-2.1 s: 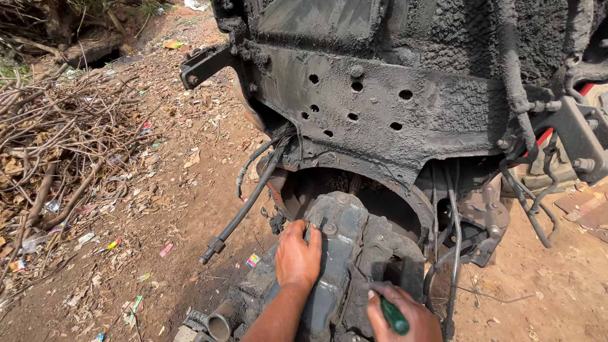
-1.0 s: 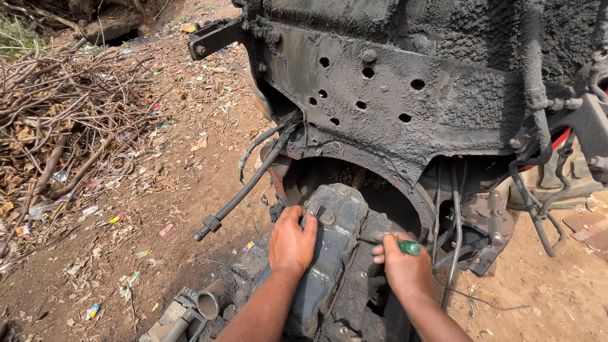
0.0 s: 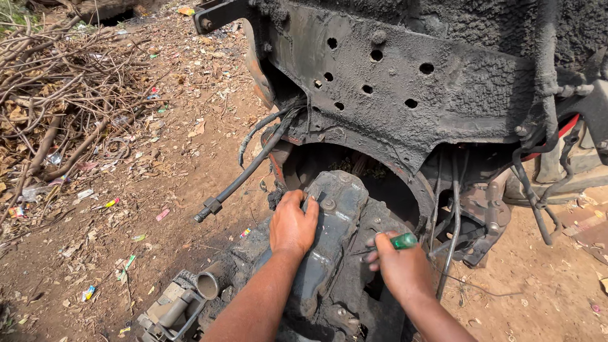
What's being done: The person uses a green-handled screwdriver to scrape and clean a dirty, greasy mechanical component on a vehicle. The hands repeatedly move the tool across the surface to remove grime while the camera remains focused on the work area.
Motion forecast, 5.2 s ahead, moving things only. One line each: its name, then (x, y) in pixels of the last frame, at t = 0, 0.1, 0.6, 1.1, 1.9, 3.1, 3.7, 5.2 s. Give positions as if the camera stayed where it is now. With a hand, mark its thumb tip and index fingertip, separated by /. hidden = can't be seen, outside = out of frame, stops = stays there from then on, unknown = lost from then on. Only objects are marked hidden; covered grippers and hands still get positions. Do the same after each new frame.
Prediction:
green-handled screwdriver: (398, 243) (384, 262) (405, 251) (414, 258) (404, 256) (402, 242) (389, 270) (395, 270)
small flat dark metal piece: (319, 198) (318, 196) (317, 197) (318, 195) (321, 195) (334, 241) (327, 244) (322, 243)
left hand: (312, 198)/(303, 198) (312, 198)/(303, 198) (310, 197)/(303, 197) (311, 196)/(303, 197) (311, 194)/(302, 193) (329, 250)/(318, 242) (325, 254)/(314, 245) (322, 256)/(312, 248)
right hand: (377, 241)/(371, 254) (370, 247)/(368, 257) (383, 248)/(372, 254) (386, 248)/(373, 256) (377, 242)/(365, 253) (380, 226)/(372, 238) (369, 247)/(360, 253) (373, 268)/(379, 272)

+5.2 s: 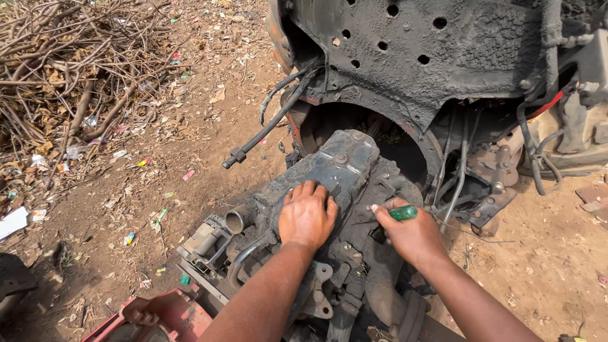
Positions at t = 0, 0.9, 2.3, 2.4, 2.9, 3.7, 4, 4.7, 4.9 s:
green-handled screwdriver: (398, 215) (387, 212) (395, 211) (393, 210) (392, 222) (416, 246) (411, 229) (400, 219) (395, 211)
right hand: (378, 212)/(384, 218) (375, 212)/(378, 210) (374, 212)/(373, 226) (377, 210)/(372, 221) (369, 212)/(374, 231) (426, 228)/(415, 232) (403, 216)/(393, 226) (380, 208)/(374, 221) (380, 204)/(375, 218)

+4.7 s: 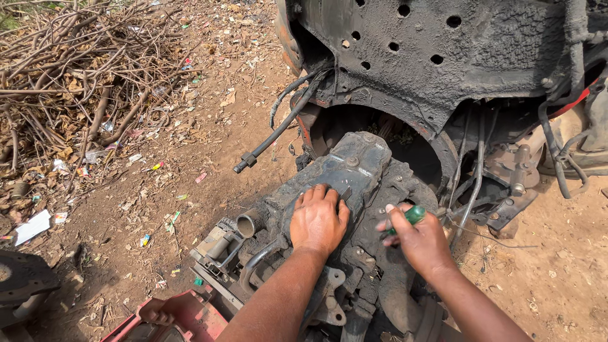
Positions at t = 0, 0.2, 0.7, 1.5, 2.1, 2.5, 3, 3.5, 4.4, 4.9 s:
green-handled screwdriver: (407, 219) (401, 212) (385, 233) (384, 244) (381, 234) (405, 238) (392, 255) (393, 246) (381, 322) (386, 294)
right hand: (386, 209)/(380, 222) (386, 205)/(381, 219) (362, 221)/(359, 235) (360, 229)/(357, 245) (360, 224)/(359, 243) (375, 233)/(371, 250) (376, 238)/(370, 252) (367, 238)/(362, 249) (359, 300)/(364, 300) (360, 283)/(367, 290)

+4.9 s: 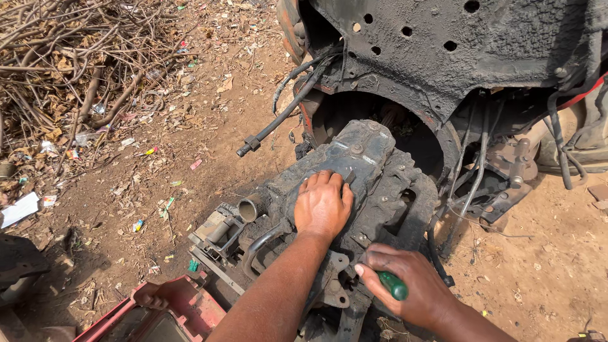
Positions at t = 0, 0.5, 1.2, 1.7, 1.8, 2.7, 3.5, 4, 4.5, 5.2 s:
green-handled screwdriver: (389, 282) (396, 254) (417, 220) (407, 218) (411, 211) (414, 221) (410, 210) (412, 221) (394, 230) (391, 180)
right hand: (364, 271)/(370, 277) (374, 243)/(369, 257) (388, 203)/(383, 220) (389, 207)/(386, 224) (388, 205)/(388, 224) (396, 207)/(387, 216) (387, 199)/(379, 207) (386, 214)/(380, 220) (379, 207)/(373, 215) (373, 177)/(372, 197)

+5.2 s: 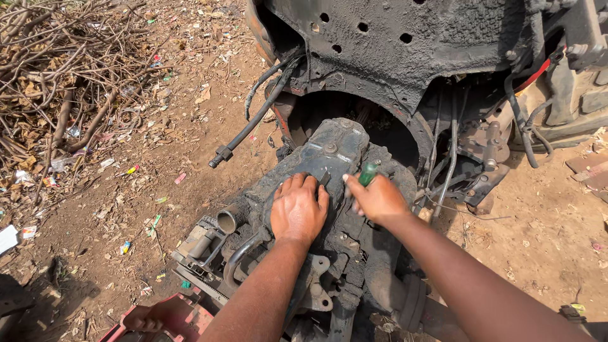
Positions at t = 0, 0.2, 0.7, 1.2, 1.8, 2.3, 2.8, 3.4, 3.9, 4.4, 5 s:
green-handled screwdriver: (367, 176) (365, 175) (363, 171) (351, 166) (369, 162) (367, 180) (381, 179) (367, 221) (381, 185) (370, 210) (374, 176)
right hand: (348, 175)/(351, 195) (348, 172)/(352, 193) (343, 174)/(355, 191) (340, 175)/(349, 167) (359, 169)/(365, 159) (353, 185)/(360, 181) (355, 178)/(362, 189) (350, 213)/(353, 213) (371, 185)/(375, 201) (355, 201)/(360, 205) (356, 187)/(370, 198)

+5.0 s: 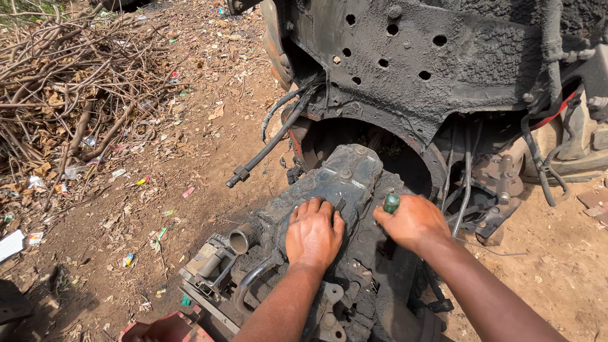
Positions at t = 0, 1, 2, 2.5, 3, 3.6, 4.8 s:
green-handled screwdriver: (390, 204) (378, 245) (362, 241) (353, 270) (361, 255) (365, 253) (352, 273)
small flat dark metal piece: (340, 205) (341, 202) (349, 202) (350, 202) (344, 207) (347, 209) (351, 214)
left hand: (337, 214)/(327, 208) (338, 212)/(328, 206) (344, 209)/(334, 202) (343, 210)/(334, 202) (342, 214)/(332, 207) (343, 217)/(331, 210) (347, 224)/(336, 217)
right hand: (373, 215)/(386, 226) (366, 238)/(374, 237) (353, 252)/(354, 236) (358, 271)/(350, 247) (353, 255)/(354, 240) (357, 251)/(357, 241) (349, 275)/(351, 262)

